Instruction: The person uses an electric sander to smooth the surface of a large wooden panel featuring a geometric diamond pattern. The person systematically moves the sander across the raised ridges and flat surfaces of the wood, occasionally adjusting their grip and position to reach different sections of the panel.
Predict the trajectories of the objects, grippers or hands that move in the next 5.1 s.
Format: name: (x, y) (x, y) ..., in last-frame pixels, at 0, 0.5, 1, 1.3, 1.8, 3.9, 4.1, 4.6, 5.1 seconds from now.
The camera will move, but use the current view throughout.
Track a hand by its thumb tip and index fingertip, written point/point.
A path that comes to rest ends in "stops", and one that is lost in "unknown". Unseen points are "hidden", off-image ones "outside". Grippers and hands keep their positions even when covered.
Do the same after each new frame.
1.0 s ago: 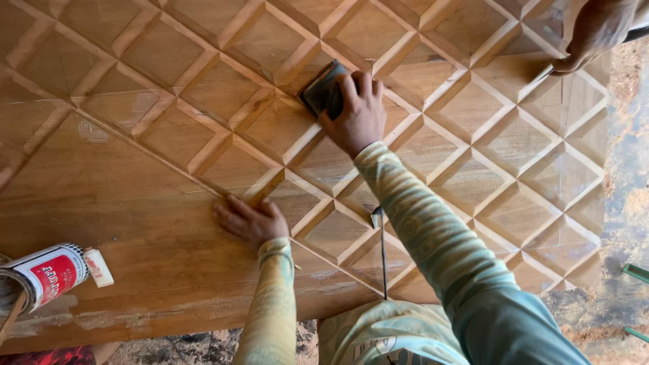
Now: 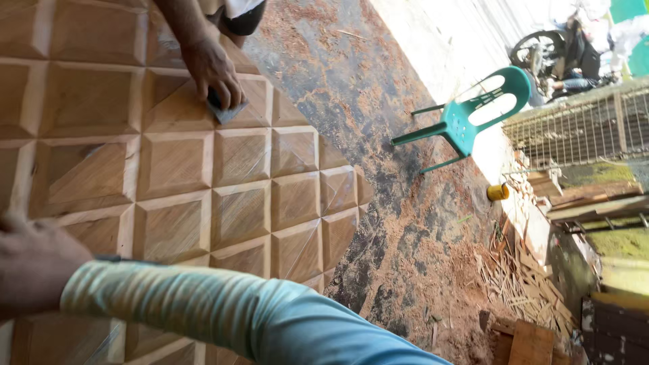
black electric palm sander: hidden hidden hidden (38, 219) outside (2, 282) (29, 284) outside (34, 248)
right hand: outside outside outside (34, 248)/(17, 223) (6, 255)/outside (41, 271)/outside (57, 274)/(6, 241) (19, 267)/outside (61, 240)/(24, 203)

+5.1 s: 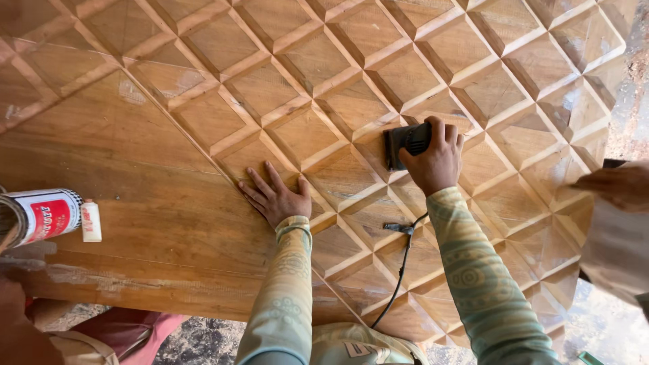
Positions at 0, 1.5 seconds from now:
black electric palm sander: (408, 143) (423, 162)
left hand: (301, 179)/(266, 163) (309, 285)/(289, 260)
right hand: (408, 150)/(428, 122) outside

